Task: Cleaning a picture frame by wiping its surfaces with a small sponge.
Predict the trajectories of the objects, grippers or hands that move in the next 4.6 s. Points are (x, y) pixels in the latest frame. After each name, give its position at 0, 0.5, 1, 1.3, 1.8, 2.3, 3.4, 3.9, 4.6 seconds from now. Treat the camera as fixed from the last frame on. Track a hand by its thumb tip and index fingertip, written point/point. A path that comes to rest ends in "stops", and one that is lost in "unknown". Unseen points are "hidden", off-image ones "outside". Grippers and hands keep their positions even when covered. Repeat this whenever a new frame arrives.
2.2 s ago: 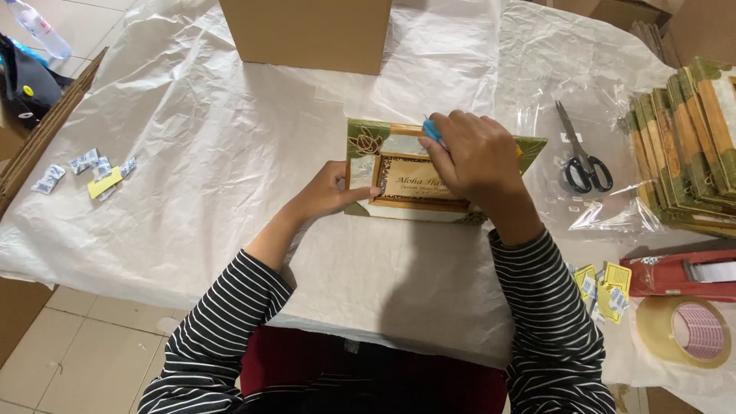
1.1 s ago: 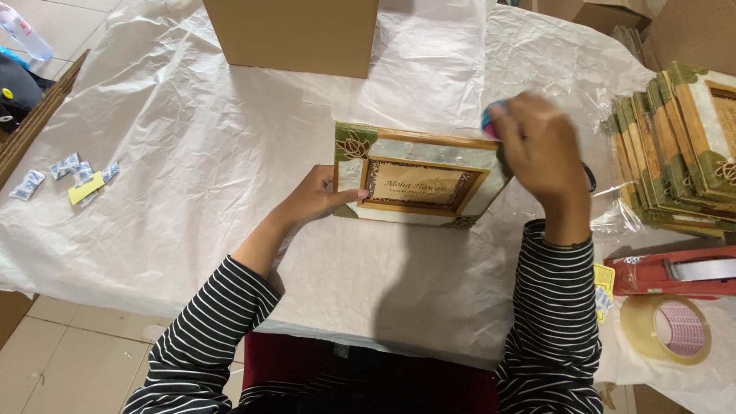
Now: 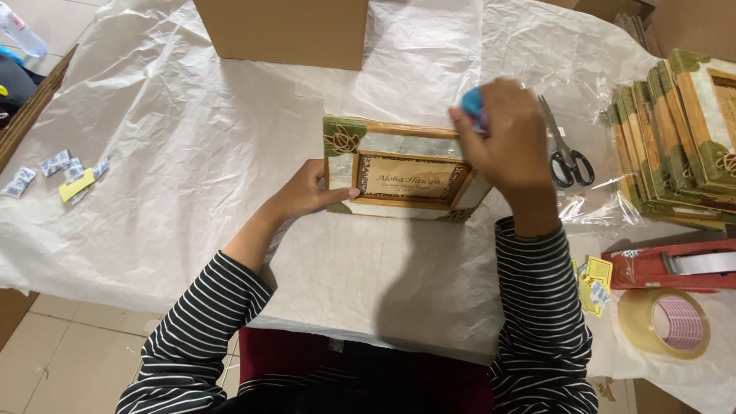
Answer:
small multicolored cleaning cloth: (475, 109) (471, 116) (363, 154) (352, 187) (391, 165) (412, 162) (357, 199) (412, 187) (403, 112)
left hand: (359, 191)/(368, 171) (363, 191)/(364, 191) (356, 190)/(355, 191) (352, 189)/(351, 191) (354, 190)/(357, 190) (356, 191)/(359, 189) (358, 193)/(354, 194) stops
right hand: (457, 110)/(475, 125) (459, 103)/(474, 114) (372, 160)/(376, 169) (366, 185)/(366, 201) (407, 170)/(406, 176) (422, 167)/(424, 181) (380, 215)/(376, 212) (436, 199)/(436, 201) (398, 132)/(409, 122)

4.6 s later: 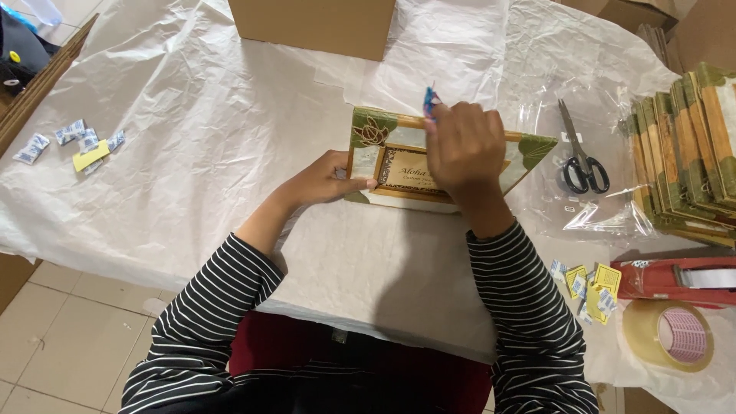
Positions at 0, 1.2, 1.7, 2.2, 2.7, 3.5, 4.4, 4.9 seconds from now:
small multicolored cleaning cloth: (431, 106) (513, 124) (390, 122) (361, 144) (345, 194) (458, 230) (463, 132) (533, 162)
left hand: (381, 183)/(376, 186) (384, 183)/(381, 186) (380, 185)/(375, 188) (356, 157)/(368, 184) (372, 173)/(376, 177) (383, 185)/(377, 175) (382, 182)/(384, 166) (386, 178)/(380, 171)
right hand: (425, 125)/(436, 116) (539, 103)/(519, 129) (397, 132)/(388, 123) (375, 163)/(365, 156) (362, 188)/(363, 200) (420, 215)/(427, 220) (442, 127)/(456, 130) (513, 122)/(516, 158)

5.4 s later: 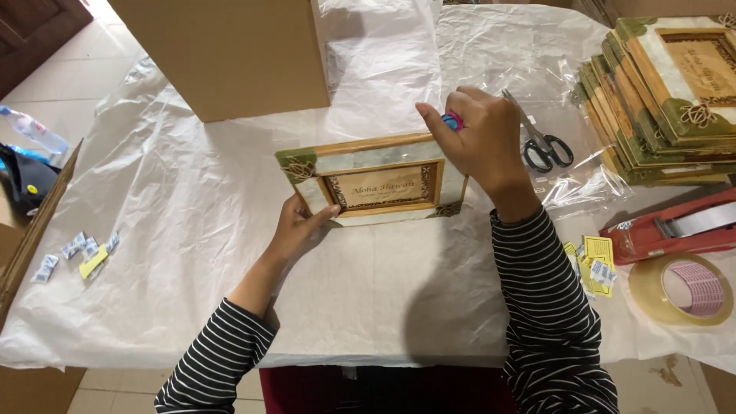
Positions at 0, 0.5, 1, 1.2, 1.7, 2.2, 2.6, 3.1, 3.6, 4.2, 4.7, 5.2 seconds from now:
green and white Aloha Hawaii picture frame: (376, 181) (360, 236) (363, 262) (365, 267) (363, 260) (364, 253) stops
small multicolored cleaning cloth: (453, 122) (436, 177) (323, 227) (325, 229) (344, 212) (341, 191) (396, 241) (405, 237) (406, 246) (390, 240) (382, 233) (375, 255)
left hand: (345, 207)/(340, 195) (309, 213)/(299, 213) (319, 231)/(311, 223) (319, 230)/(313, 220) (326, 226)/(320, 221) stops
right hand: (421, 104)/(453, 131) (403, 166)/(421, 180) (341, 234)/(332, 228) (342, 236)/(332, 232) (353, 222)/(343, 214) (344, 200)/(335, 195) (395, 241)/(387, 241) (400, 238)/(398, 229) (402, 252)/(401, 242) (395, 243)/(399, 237) (383, 240)/(393, 231) (376, 264)/(377, 256)

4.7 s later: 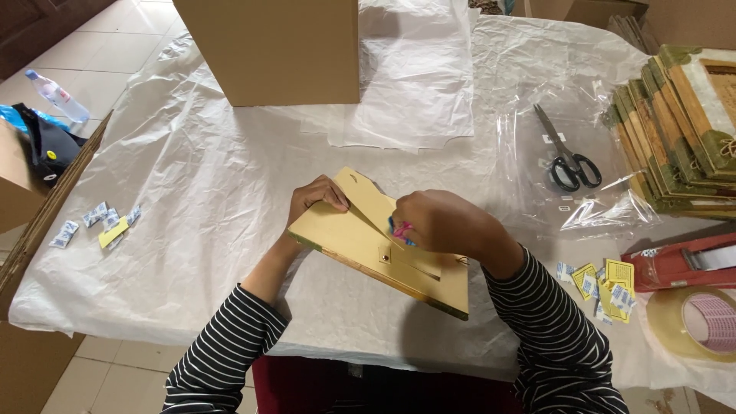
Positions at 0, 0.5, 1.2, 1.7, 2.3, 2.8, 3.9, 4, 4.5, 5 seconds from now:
green and white Aloha Hawaii picture frame: (381, 246) (383, 247) (384, 247) (386, 237) (388, 221) (395, 216) (394, 166) stops
small multicolored cleaning cloth: (401, 231) (396, 251) (395, 260) (440, 254) (462, 200) (464, 209) (470, 122) (471, 122) (510, 112) (479, 130)
left hand: (343, 214)/(344, 212) (347, 213)/(345, 214) (347, 211)/(347, 212) (353, 214)/(343, 208) (353, 202)/(340, 202) (350, 209)/(343, 205) (354, 190)/(332, 162) stops
right hand: (402, 238)/(412, 230) (396, 261)/(397, 253) (398, 272)/(392, 263) (434, 261)/(429, 255) (455, 187)/(443, 191) (453, 235)/(435, 211) (457, 137)/(449, 118) (458, 136)/(449, 116) (496, 121)/(495, 107) (474, 127)/(459, 123)

